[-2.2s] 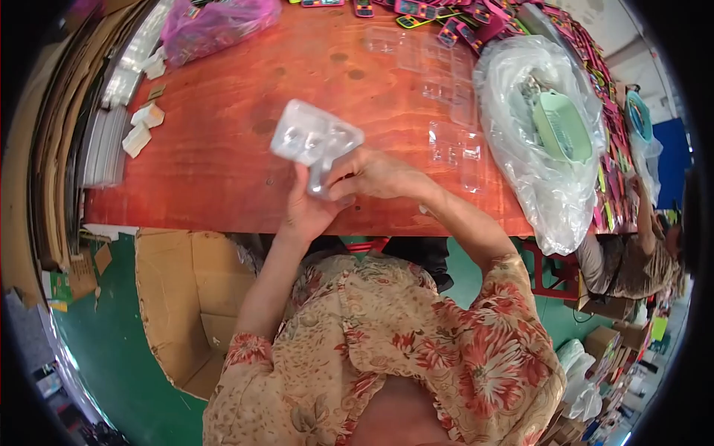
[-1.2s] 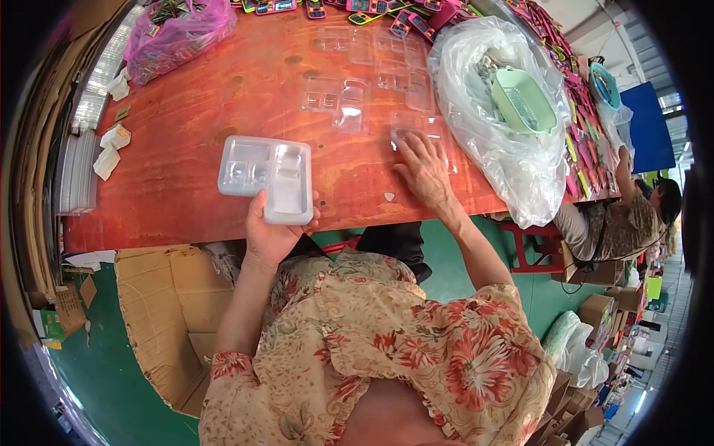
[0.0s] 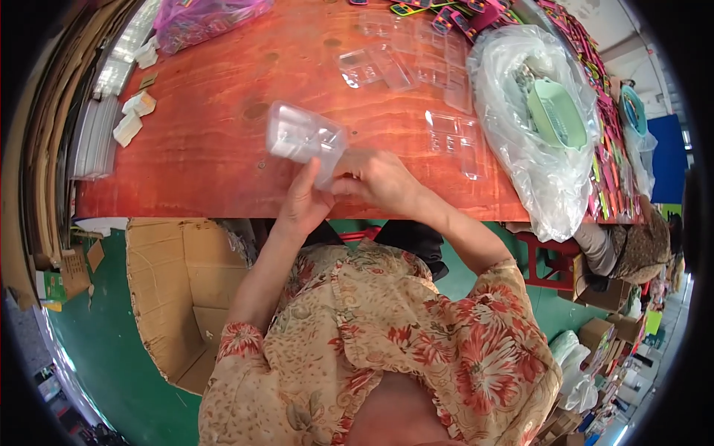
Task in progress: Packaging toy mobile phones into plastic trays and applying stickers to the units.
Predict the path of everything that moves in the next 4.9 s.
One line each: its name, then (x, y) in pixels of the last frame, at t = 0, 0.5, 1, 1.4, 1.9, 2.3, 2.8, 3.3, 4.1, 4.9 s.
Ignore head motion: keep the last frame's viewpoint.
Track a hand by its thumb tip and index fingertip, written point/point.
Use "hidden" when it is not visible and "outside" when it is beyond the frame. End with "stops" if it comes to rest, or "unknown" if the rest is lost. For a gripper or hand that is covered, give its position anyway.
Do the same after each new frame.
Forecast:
stack of clear plastic trays: (306, 139) (311, 148) (232, 156) (260, 133) (262, 114) (248, 106) (246, 117) (242, 116) (215, 142) (226, 145)
clear plastic tray: (377, 69) (377, 69) (377, 69) (374, 68) (348, 82) (353, 74) stops
clear plastic tray: hidden hidden hidden hidden hidden hidden hidden hidden (292, 61) (266, 58)
left hand: (309, 158)/(336, 150) (308, 176)/(341, 174) (223, 172)/(265, 153) (259, 152)/(294, 139) (268, 123)/(292, 114) (248, 121)/(288, 108) (246, 129)/(279, 113) (253, 131)/(279, 120) (216, 155)/(248, 136) (226, 164)/(261, 143)
right hand: (341, 189)/(340, 172) (340, 194)/(348, 193) (394, 196)/(399, 194) (358, 105)/(352, 92) (332, 104)/(327, 86) (286, 133)/(291, 136) (321, 29)/(328, 30) (283, 145)/(277, 136) (316, 79)/(319, 77) (297, 89)/(289, 89)

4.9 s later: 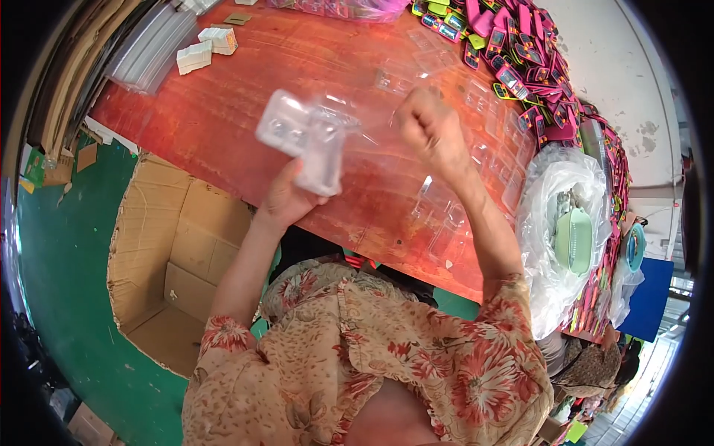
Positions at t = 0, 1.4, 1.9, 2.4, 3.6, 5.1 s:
stack of clear plastic trays: (301, 136) (236, 134) (318, 141) (276, 114) (251, 122) (259, 116)
clear plastic tray: (430, 51) (430, 51) (430, 51) (444, 54) (422, 48) (422, 48)
clear plastic tray: (399, 87) (399, 87) (412, 85) (418, 89) stops
clear plastic tray: (351, 118) (393, 133) stops
clear plastic tray: hidden (341, 189) (369, 204) stops
clear plastic tray: hidden hidden hidden hidden (365, 58) (354, 48)
left hand: (296, 157)/(333, 151) (234, 150)/(271, 137) (325, 166)/(347, 157) (270, 125)/(311, 117) (249, 132)/(285, 120) (269, 142)/(293, 128)
right hand: (407, 130)/(403, 126) (362, 194)/(372, 177) (402, 99)/(407, 85) (447, 71)/(440, 63) (367, 76)/(369, 69) (298, 156)/(302, 154)

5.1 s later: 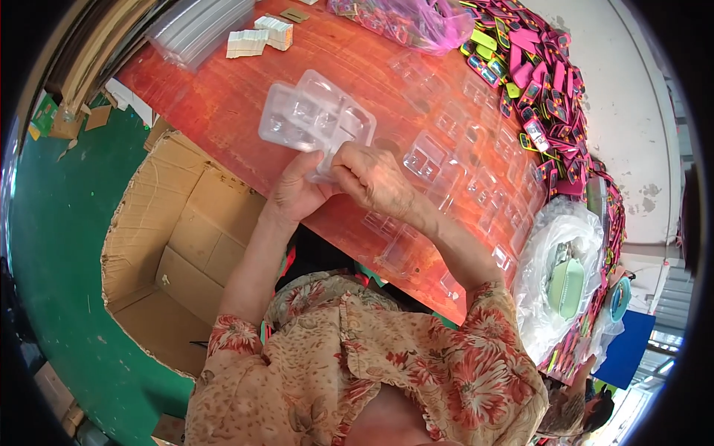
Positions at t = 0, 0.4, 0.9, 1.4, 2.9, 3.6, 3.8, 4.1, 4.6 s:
stack of clear plastic trays: (312, 120) (292, 135) (288, 135) (288, 131) (239, 137) (241, 127) (240, 125) (251, 111) (242, 116)
clear plastic tray: (337, 106) (350, 106) (380, 115) (380, 115) (380, 115) (380, 115) (380, 115) (380, 115) hidden
clear plastic tray: hidden hidden hidden (304, 116) hidden (311, 172) stops
clear plastic tray: hidden hidden hidden hidden (260, 112) (355, 46) (329, 42) stops
left hand: (318, 149)/(341, 140) (300, 154)/(325, 137) (303, 169)/(312, 150) (305, 162)/(322, 152) (266, 164)/(277, 141) (240, 137)/(279, 127) (241, 138)/(280, 129) (250, 128)/(288, 120) (243, 130)/(284, 120)
right hand: (344, 170)/(349, 169) (391, 139)/(397, 138) (331, 189)/(332, 169) (326, 185)/(326, 179) (295, 189)/(299, 155) (361, 62)/(370, 64) (289, 137)/(290, 119) (287, 159)/(289, 153) (285, 125)/(286, 127)

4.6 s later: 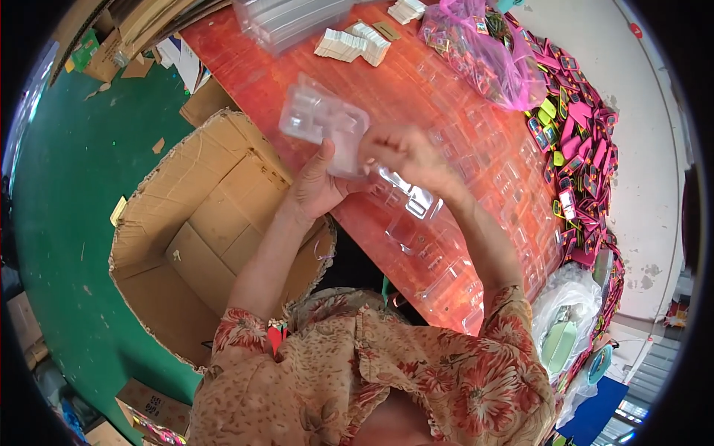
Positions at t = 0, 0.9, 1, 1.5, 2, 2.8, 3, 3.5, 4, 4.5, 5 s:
stack of clear plastic trays: (324, 125) (316, 129) (312, 130) (303, 129) (283, 142) (239, 130) (245, 120) (239, 76) (223, 66) (245, 70) (254, 68)
clear plastic tray: hidden hidden hidden hidden (334, 106) (346, 124) (348, 130) stops
left hand: (322, 140)/(360, 140) (309, 152)/(361, 156) (309, 155)/(360, 152) (315, 156)/(350, 146) (300, 154)/(329, 148) (261, 144)/(281, 134) (263, 129)/(273, 126) (247, 75)/(234, 100) (194, 59)/(218, 66) (287, 61)/(278, 50) (538, 235)/(541, 227)
right hand: (370, 150)/(368, 152) (338, 184)/(343, 183) (337, 182)/(342, 180) (336, 171)/(338, 178) (369, 137)/(374, 144) (366, 158)/(365, 147) (382, 171)/(381, 162) (408, 195)/(409, 187) (483, 257)/(486, 252) (505, 313)/(508, 309) (544, 352)/(555, 349)

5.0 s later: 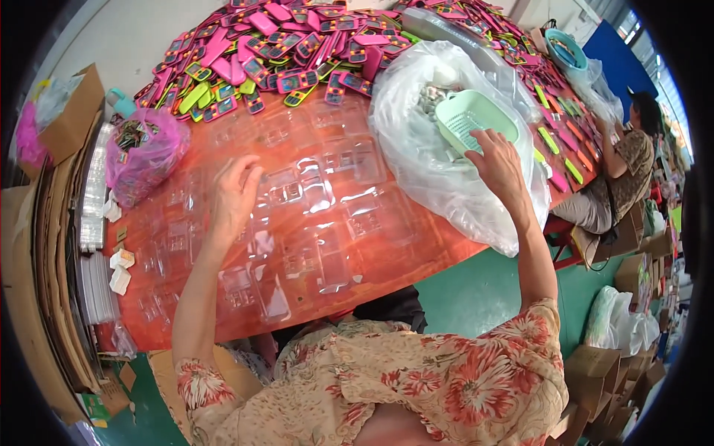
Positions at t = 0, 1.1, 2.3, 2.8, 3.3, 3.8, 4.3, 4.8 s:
mint green plastic basket: (476, 124) (463, 100) (288, 105) (245, 94) (262, 85) (262, 90) (261, 92) (254, 81)
bunch of pink toy phones: hidden hidden hidden hidden (305, 46) (247, 71) (260, 88) (258, 80)
left hand: (259, 173)/(255, 164) (343, 95)/outside (232, 127)/(271, 122) (226, 97)/(230, 99) (253, 57)/(232, 79) (230, 73)/(242, 85) (228, 82)/(240, 90) (215, 85)/(234, 89)
right hand: (470, 155)/(473, 136) (515, 114)/(506, 108) (331, 151)/(332, 140) (274, 104)/(273, 75) (296, 56)/(324, 37) (255, 57)/(254, 44) (291, 66)/(293, 48) (298, 56)/(296, 50)

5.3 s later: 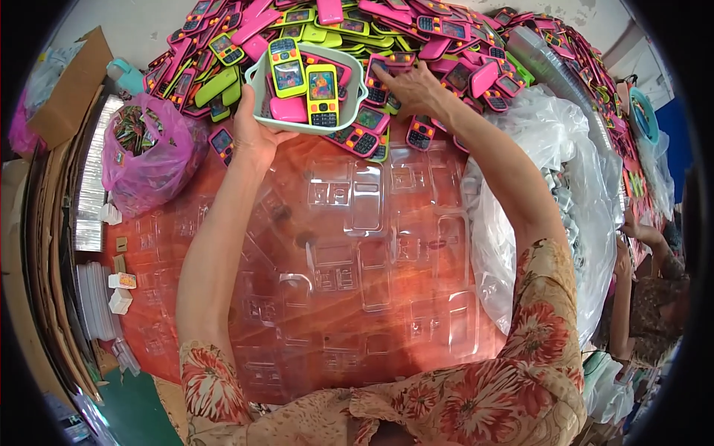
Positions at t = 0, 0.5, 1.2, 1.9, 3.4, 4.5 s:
mint green plastic basket: (306, 89) (308, 92) (257, 110) (279, 116) (257, 165) (279, 278)
pair of yellow toy phones: (305, 83) (323, 90) (273, 108) (289, 128) (277, 174) (300, 287)
pink toy phone: hidden (392, 48) (228, 106) (252, 107) (212, 176) (235, 294)
pink toy phone: (355, 138) (355, 138) (347, 128) (290, 78) (261, 176) (465, 246)
pink toy phone: hidden hidden hidden (263, 49) (240, 130) (260, 258)
left hand: (246, 84)/(271, 87) (248, 88)/(276, 90) (199, 121)/(226, 117) (215, 124)/(248, 117) (185, 185)/(218, 162) (205, 306)/(234, 275)
right hand: (402, 113)/(379, 67) (390, 64)/(393, 51) (352, 132)/(365, 98) (303, 58)/(309, 14) (433, 158)/(426, 157) (469, 216)/(458, 206)

